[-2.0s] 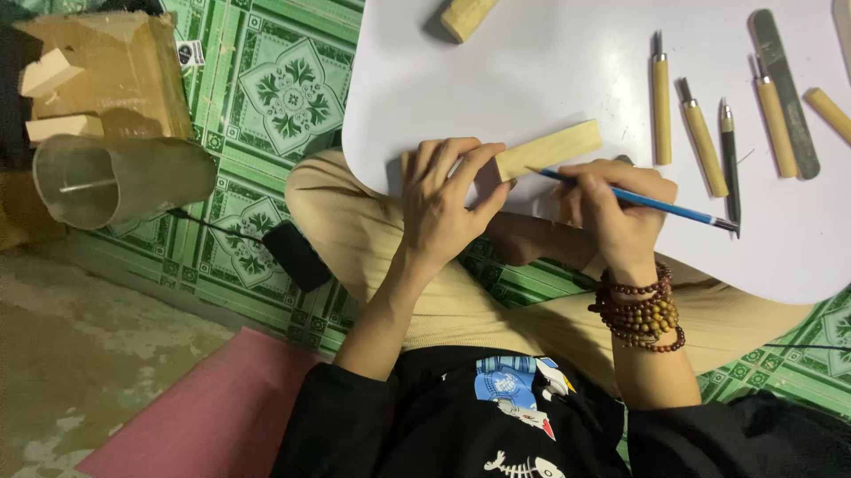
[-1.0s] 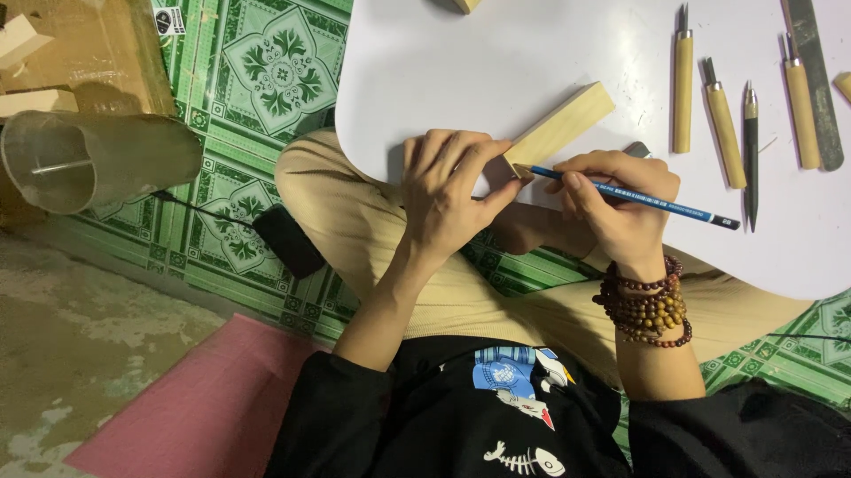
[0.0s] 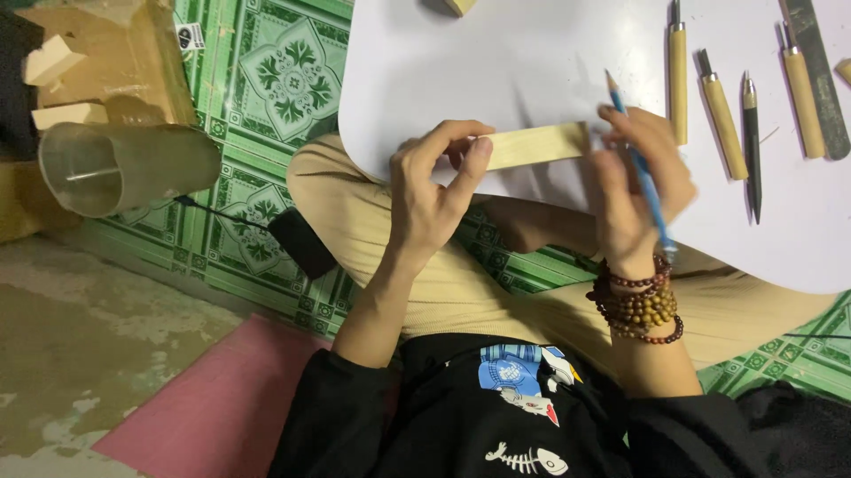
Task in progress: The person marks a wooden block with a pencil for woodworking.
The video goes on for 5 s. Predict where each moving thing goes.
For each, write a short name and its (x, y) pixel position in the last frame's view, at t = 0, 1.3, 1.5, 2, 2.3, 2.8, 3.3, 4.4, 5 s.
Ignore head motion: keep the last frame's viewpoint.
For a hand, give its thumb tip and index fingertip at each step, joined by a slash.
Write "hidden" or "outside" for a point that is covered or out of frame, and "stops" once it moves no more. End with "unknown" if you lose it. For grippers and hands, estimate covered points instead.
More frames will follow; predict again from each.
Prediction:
pale rectangular wooden block: (535, 146) (554, 147) (550, 142) (545, 141) (547, 138) (552, 137) (556, 139) stops
blue pencil: (640, 165) (640, 174) (654, 187) (562, 242) (575, 241) (554, 215) (525, 247) (657, 161) (642, 222)
left hand: (484, 145)/(490, 142) (531, 177)/(507, 144) (530, 178)/(512, 142) (522, 173)/(511, 143) (523, 174)/(510, 141) (513, 172)/(509, 139) (505, 173)/(518, 141) (530, 177)/(509, 132) (533, 173)/(509, 144)
right hand: (600, 145)/(610, 118) (616, 150)/(615, 119) (636, 157)/(626, 116) (577, 166)/(563, 130) (577, 185)/(549, 148) (538, 211)/(511, 186) (499, 243)/(478, 226) (593, 150)/(618, 113) (615, 180)/(576, 166)

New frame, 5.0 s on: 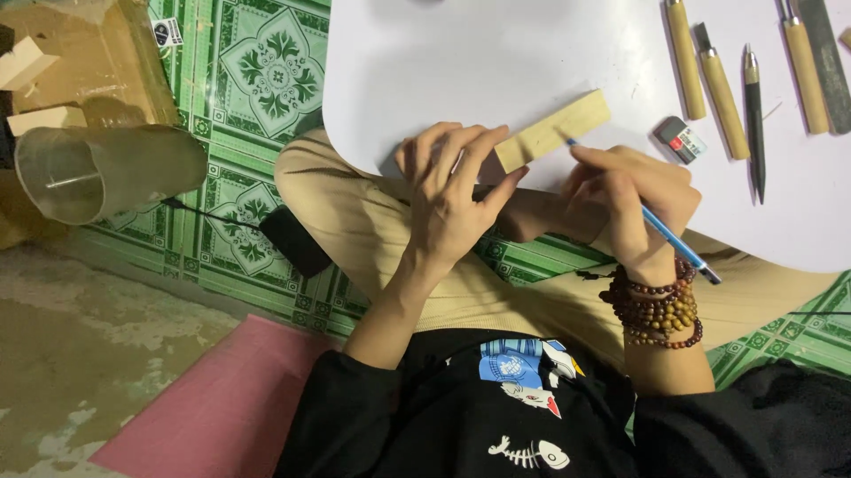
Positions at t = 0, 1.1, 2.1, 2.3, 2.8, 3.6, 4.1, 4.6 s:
blue pencil: (644, 210) (624, 187) (632, 181) (631, 182) (631, 181) (628, 181) stops
left hand: (528, 163)/(502, 133) (506, 168)/(494, 140) (506, 163)/(494, 142) (506, 162)/(494, 142) (507, 164)/(494, 143) (501, 161)/(493, 141) (507, 165)/(493, 140) (508, 165)/(493, 141)
right hand: (614, 167)/(572, 153) (553, 160)/(560, 156) (567, 146)/(571, 146) (567, 147)/(570, 145) (567, 147)/(569, 144) (562, 151)/(564, 150) (559, 158)/(559, 157) (552, 161)/(554, 162)

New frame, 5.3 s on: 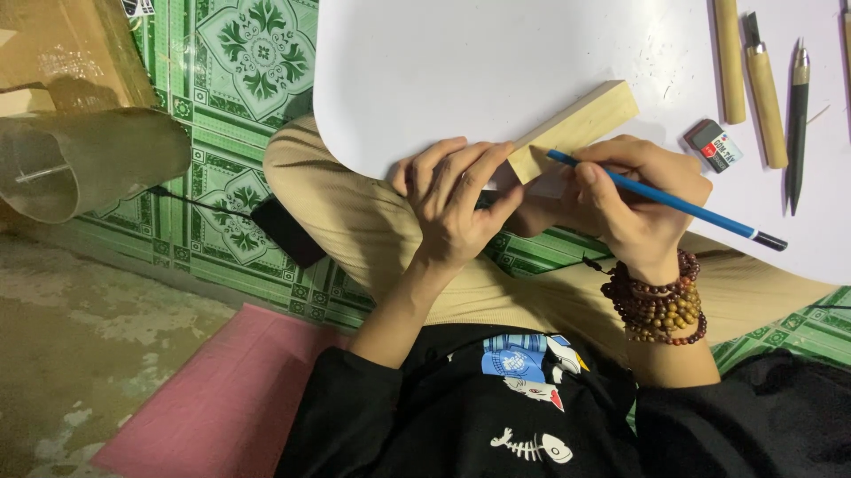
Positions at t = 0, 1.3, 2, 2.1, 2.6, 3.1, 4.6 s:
pale rectangular wooden block: (572, 130) (555, 114) (555, 113) (555, 113) (553, 113) (552, 113) (559, 122)
blue pencil: (658, 197) (666, 226) (676, 222) (679, 220) (679, 217) (675, 221) (689, 209)
left hand: (520, 175)/(506, 147) (566, 187)/(503, 165) (555, 170)/(505, 163) (563, 173)/(504, 164) (554, 169)/(504, 166) (540, 164)/(505, 161) (542, 172)/(497, 174)
right hand: (582, 158)/(582, 158) (595, 186)/(588, 189) (603, 179)/(597, 179) (609, 169)/(603, 173) (611, 166)/(602, 171) (601, 177)/(594, 179) (623, 165)/(611, 160)

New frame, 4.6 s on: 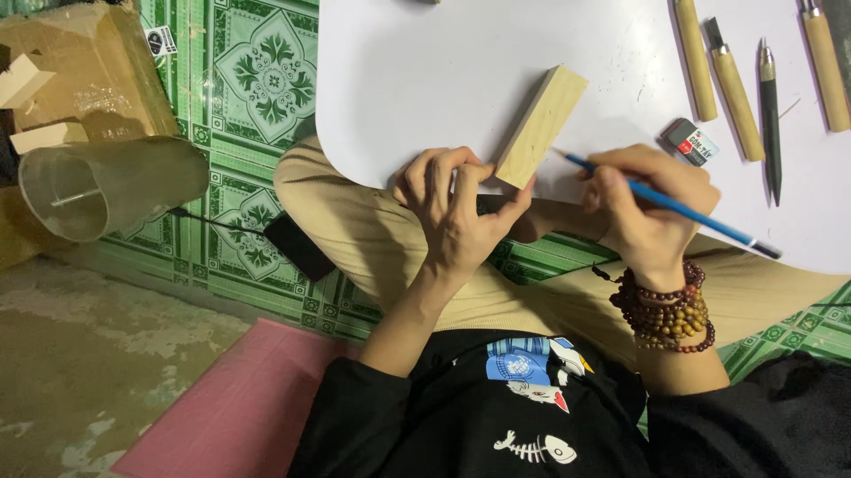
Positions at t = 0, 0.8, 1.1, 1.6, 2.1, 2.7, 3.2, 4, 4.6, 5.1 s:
blue pencil: (666, 202) (640, 183) (646, 179) (656, 175) (648, 181) (688, 166) (687, 165) (673, 156) (664, 158) (661, 163)
right hand: (602, 164)/(591, 160) (574, 148)/(570, 148) (579, 144)/(575, 140) (595, 134)/(589, 124) (581, 144)/(577, 140) (624, 124)/(613, 128) (621, 124)/(610, 128) (599, 115)/(594, 111) (588, 113)/(582, 115) (584, 121)/(578, 123)

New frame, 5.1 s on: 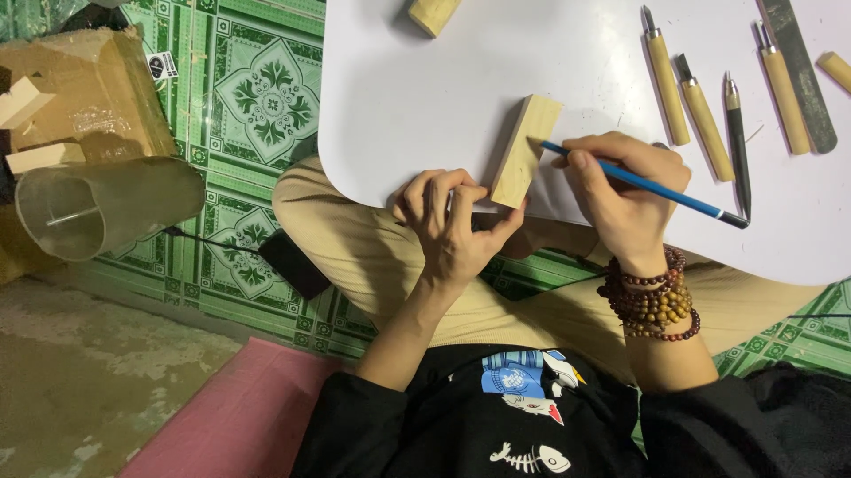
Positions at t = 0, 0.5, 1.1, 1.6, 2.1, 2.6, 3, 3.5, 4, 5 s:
blue pencil: (638, 182) (647, 174) (657, 185) (660, 178) (661, 179) (663, 177) (662, 171) (664, 217) (582, 196) (586, 161)
black eraser in printed sleeve: hidden hidden hidden hidden hidden hidden hidden (647, 182) (540, 165) (555, 128)
left hand: (524, 202)/(483, 202) (529, 203)/(481, 203) (517, 195)/(477, 193) (515, 195)/(476, 194) (515, 195)/(476, 193) (514, 195)/(477, 194) (539, 210)/(483, 211) (531, 227)/(508, 107) (518, 221)/(513, 100) (518, 221)/(511, 103)
right hand: (567, 144)/(562, 146) (583, 130)/(575, 131) (596, 147)/(589, 148) (604, 139)/(590, 140) (603, 141)/(592, 144) (606, 139)/(594, 140) (638, 135)/(650, 115) (642, 195)/(653, 160) (554, 188)/(548, 157) (561, 140)/(565, 115)

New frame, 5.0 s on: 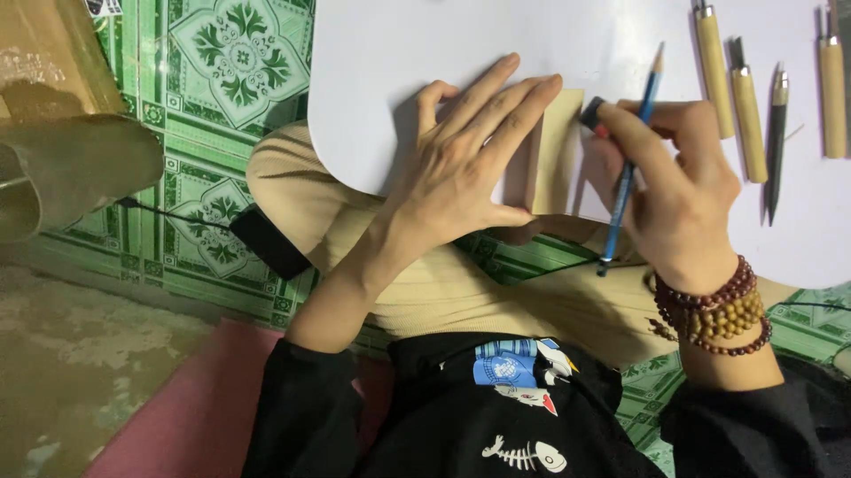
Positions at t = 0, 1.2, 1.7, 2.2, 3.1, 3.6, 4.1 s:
blue pencil: (632, 159) (710, 187) (721, 184) (721, 177) (709, 210) (706, 205) (714, 197)
black eraser in printed sleeve: (598, 118) (682, 103) stops
left hand: (535, 215)/(552, 85) (517, 225)/(570, 85) (515, 222)/(577, 87) (517, 223)/(578, 89) (521, 225)/(577, 89) (521, 222)/(579, 88) (513, 223)/(576, 88)
right hand: (604, 133)/(614, 103) (661, 159)/(624, 139) (633, 145)/(624, 147) (634, 135)/(623, 141) (613, 185)/(610, 186) (612, 179)/(607, 186) (620, 167)/(615, 168)

